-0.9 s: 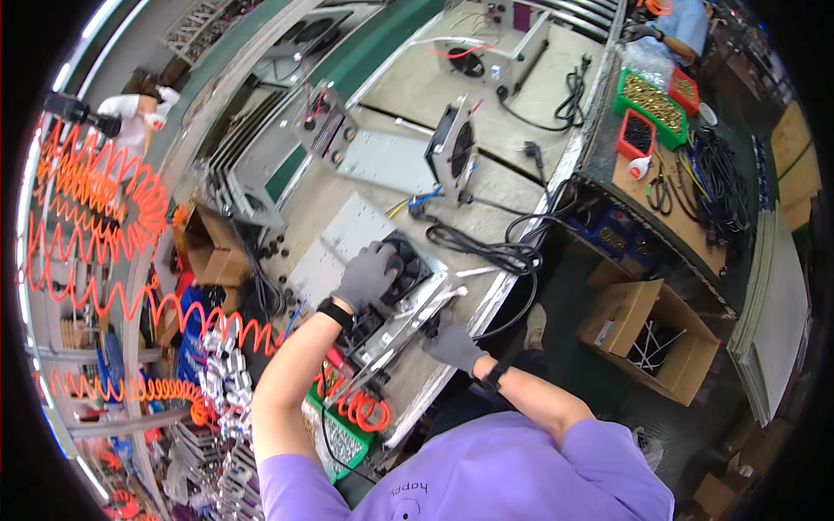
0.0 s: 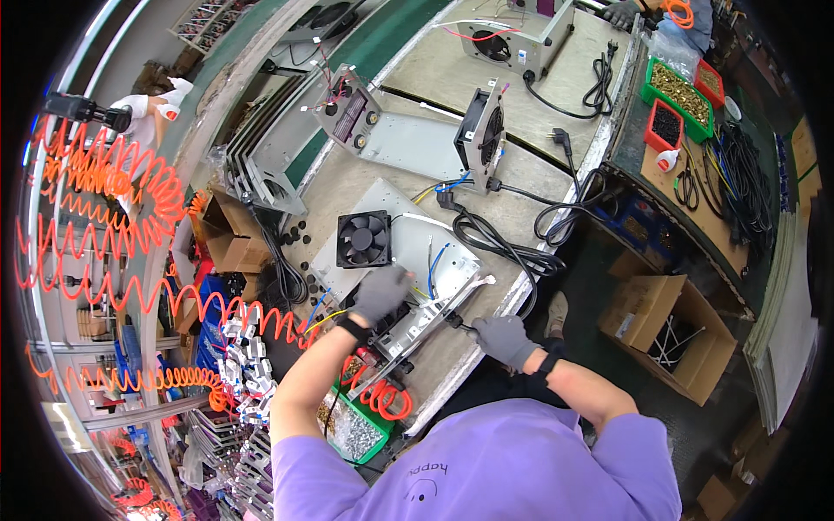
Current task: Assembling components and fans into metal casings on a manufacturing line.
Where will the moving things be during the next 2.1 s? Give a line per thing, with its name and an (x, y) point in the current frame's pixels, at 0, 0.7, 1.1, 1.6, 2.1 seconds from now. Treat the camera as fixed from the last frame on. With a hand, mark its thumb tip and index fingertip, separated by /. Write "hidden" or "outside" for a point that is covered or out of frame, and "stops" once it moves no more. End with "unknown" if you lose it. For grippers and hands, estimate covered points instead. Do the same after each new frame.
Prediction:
black power cord with blue and yellow leads: (498, 247) (487, 253) (493, 257) (522, 263) (522, 263)
left hand: (411, 276)/(399, 279) (379, 258)/(371, 266) (360, 250)/(355, 255) (352, 246)/(359, 256) (723, 336)/(708, 336)
right hand: (476, 335)/(480, 327) (479, 331)/(475, 318) (471, 334)/(466, 312) (701, 361)/(699, 362) (756, 333)/(749, 334)

